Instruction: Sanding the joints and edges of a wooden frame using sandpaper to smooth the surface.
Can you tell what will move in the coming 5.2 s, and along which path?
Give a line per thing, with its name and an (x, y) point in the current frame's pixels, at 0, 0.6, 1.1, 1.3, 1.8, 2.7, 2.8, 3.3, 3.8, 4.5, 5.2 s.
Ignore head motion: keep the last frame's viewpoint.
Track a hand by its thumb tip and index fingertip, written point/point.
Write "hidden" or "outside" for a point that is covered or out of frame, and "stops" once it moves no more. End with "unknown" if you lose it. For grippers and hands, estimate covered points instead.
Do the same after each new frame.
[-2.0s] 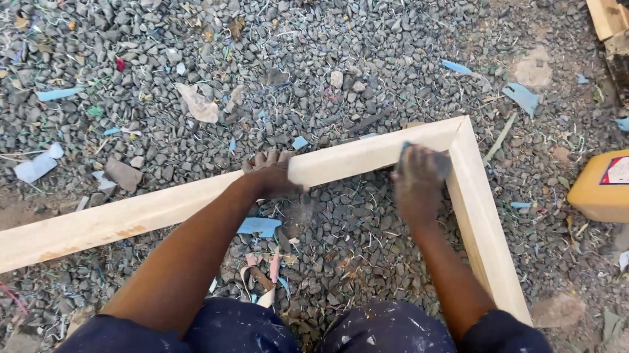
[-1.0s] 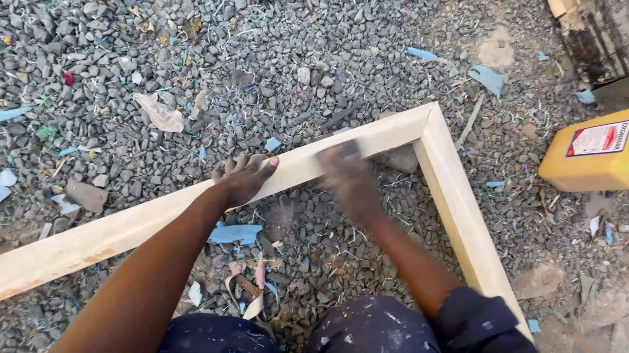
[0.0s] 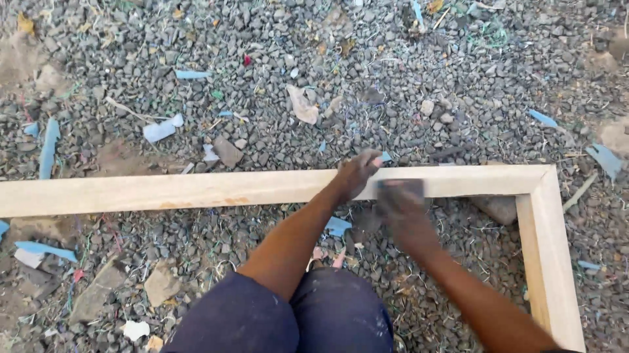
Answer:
dark sandpaper piece: (400, 191) (424, 193) (490, 156) (455, 166) (460, 174) (432, 178) (411, 181) (438, 166) (378, 175) (390, 170) (391, 175)
pale wooden frame: (314, 186) (318, 190) (322, 190) (339, 190) (346, 194) (355, 192) (355, 190) (344, 187) (329, 191) stops
left hand: (381, 160)/(380, 155) (342, 170)/(328, 179) (356, 196)/(345, 174) (364, 201)/(348, 179) (380, 193)/(356, 182) (379, 185)/(359, 179) (375, 184)/(359, 177) (366, 175)/(355, 167) (338, 158)/(330, 168) stops
right hand: (388, 215)/(382, 195) (420, 209)/(408, 188) (500, 157)/(481, 152) (459, 168)/(436, 160) (481, 179)/(459, 169) (438, 193)/(425, 182) (424, 193)/(403, 180) (430, 161)/(434, 171) (375, 174)/(370, 175) (396, 178)/(389, 175) (382, 182)/(377, 170)

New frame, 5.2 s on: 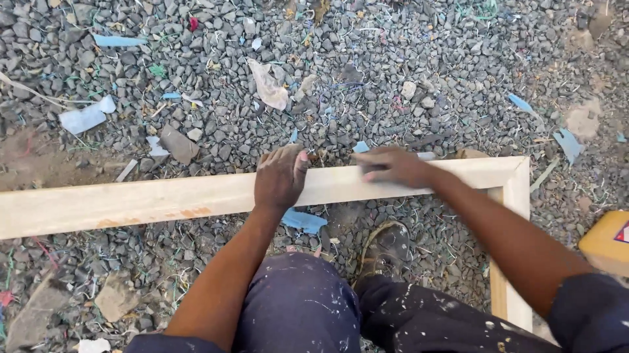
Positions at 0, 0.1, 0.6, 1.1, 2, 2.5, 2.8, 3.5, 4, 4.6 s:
dark sandpaper piece: (370, 167) (403, 157) (401, 158) (376, 161) (350, 162) (358, 165) (404, 153) (383, 157) (340, 165) (333, 162)
left hand: (305, 153)/(301, 150) (307, 154)/(301, 150) (310, 155)/(301, 151) (308, 153)/(300, 149) (309, 159)/(297, 146) (312, 158)/(297, 146) (311, 156)/(295, 170) (310, 159)/(293, 177) (308, 155)/(291, 176) (303, 154)/(293, 166)
right hand: (359, 177)/(352, 156) (399, 169)/(395, 157) (392, 172)/(390, 155) (368, 180)/(365, 161) (338, 153)/(351, 162) (353, 170)/(346, 167) (388, 150)/(393, 157) (377, 148)/(379, 158) (341, 160)/(351, 175) (330, 163)/(329, 177)

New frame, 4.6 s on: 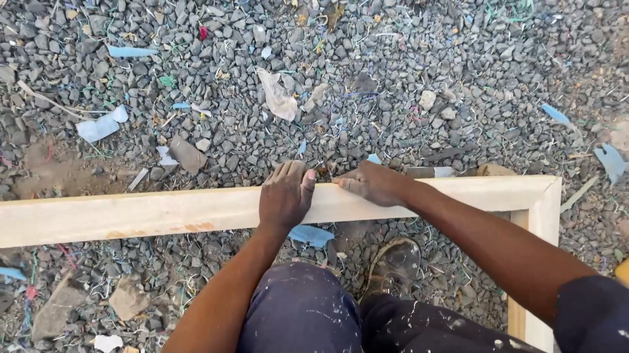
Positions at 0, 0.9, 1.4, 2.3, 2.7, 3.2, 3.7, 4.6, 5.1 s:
dark sandpaper piece: (345, 177) (332, 184) (317, 184) (343, 183) (382, 183) (418, 169) (366, 166) (342, 161) (389, 154)
pale wooden frame: (305, 203) (303, 210) (302, 207) (303, 209) (303, 210) (301, 203) (309, 201) (288, 201) (277, 203)
left hand: (313, 171)/(304, 181) (303, 184)/(305, 168) (301, 185)/(305, 160) (301, 182)/(304, 165) (303, 183)/(305, 167) (301, 175)/(304, 162) (275, 168)/(265, 174) (265, 170)/(262, 181) (228, 169)/(225, 172)
right hand: (341, 179)/(341, 191) (328, 177)/(348, 200) (320, 178)/(339, 203) (332, 171)/(347, 189) (357, 178)/(365, 187) (407, 174)/(411, 168) (353, 176)/(359, 155) (329, 163)/(338, 165) (375, 160)/(386, 148)

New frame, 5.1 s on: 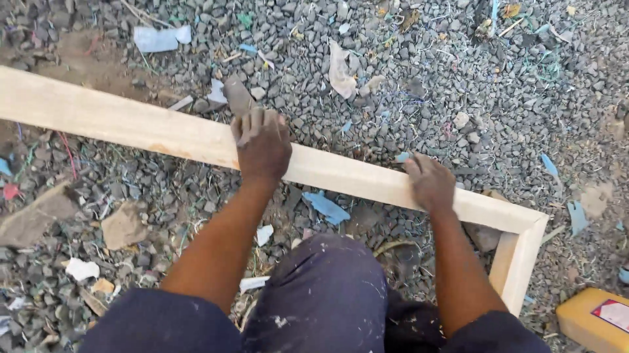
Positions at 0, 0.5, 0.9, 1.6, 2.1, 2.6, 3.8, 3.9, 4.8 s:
dark sandpaper piece: (417, 161) (384, 166) (315, 152) (373, 164) (316, 150) (329, 150) (369, 163) (406, 165) (409, 171)
left hand: (282, 120)/(275, 123) (292, 123)/(286, 123) (296, 123)/(288, 120) (294, 126)/(290, 125) (293, 128)/(290, 125) (288, 128)/(289, 130) (298, 130)/(291, 148) (297, 128)/(290, 144) (293, 126)/(287, 140)
right hand: (405, 162)/(413, 156) (379, 164)/(372, 167) (311, 139)/(311, 151) (363, 164)/(371, 173) (311, 147)/(308, 150) (321, 149)/(324, 154) (369, 157)/(363, 161) (406, 166)/(402, 168) (404, 178)/(402, 179)

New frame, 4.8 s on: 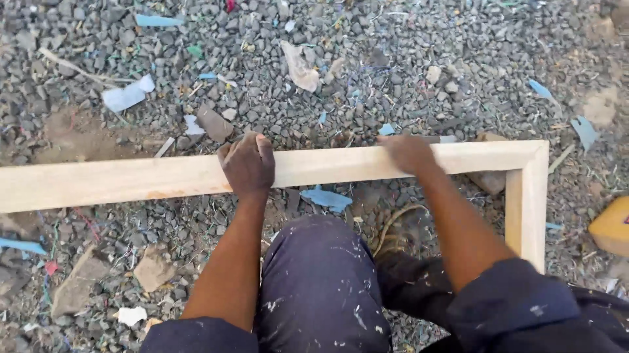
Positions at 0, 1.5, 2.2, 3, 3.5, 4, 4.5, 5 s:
dark sandpaper piece: (391, 140) (392, 137) (392, 132) (389, 118) (343, 146) (397, 142) (420, 144) (389, 147)
pale wooden frame: (293, 168) (322, 167) (320, 163) (304, 169) (305, 167) (305, 168) (308, 169) (309, 171)
left hand: (260, 136)/(261, 150) (341, 157)/(332, 154) (342, 159)/(347, 145) (297, 134)/(289, 152) (293, 131)/(287, 148) (287, 132)/(284, 147) (291, 135)/(284, 148) (293, 139)/(284, 147)
right hand: (387, 149)/(387, 149) (370, 148)/(381, 128) (380, 143)/(384, 122) (393, 128)/(386, 114) (348, 140)/(340, 149) (401, 144)/(401, 153) (411, 144)/(414, 148) (386, 146)/(384, 153)

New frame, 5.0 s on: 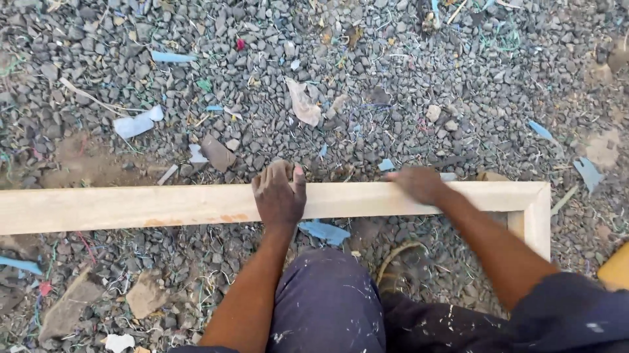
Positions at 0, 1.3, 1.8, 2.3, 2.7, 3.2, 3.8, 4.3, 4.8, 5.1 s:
dark sandpaper piece: (393, 176) (338, 181) (353, 165) (422, 146) (410, 160) (306, 169) (337, 157) (322, 161) (290, 167) (367, 159)
pale wooden frame: (314, 200) (317, 191) (313, 182) (301, 168) (294, 184) (284, 193) (278, 189) (270, 184) (260, 184) (257, 183)
left hand: (300, 169)/(290, 176) (305, 168)/(292, 169) (305, 188)/(273, 185) (307, 176)/(272, 165) (281, 191)/(275, 190) (299, 196)/(291, 201) (297, 188)/(298, 200) (299, 183)/(296, 192) (292, 181)/(291, 191) (292, 183)/(289, 190)
right hand: (391, 175)/(389, 181) (335, 189)/(330, 173) (345, 183)/(339, 158) (424, 152)/(421, 151) (408, 165)/(406, 167) (296, 168)/(303, 170) (318, 153)/(334, 156) (298, 160)/(320, 163) (283, 157)/(295, 177) (369, 157)/(376, 172)

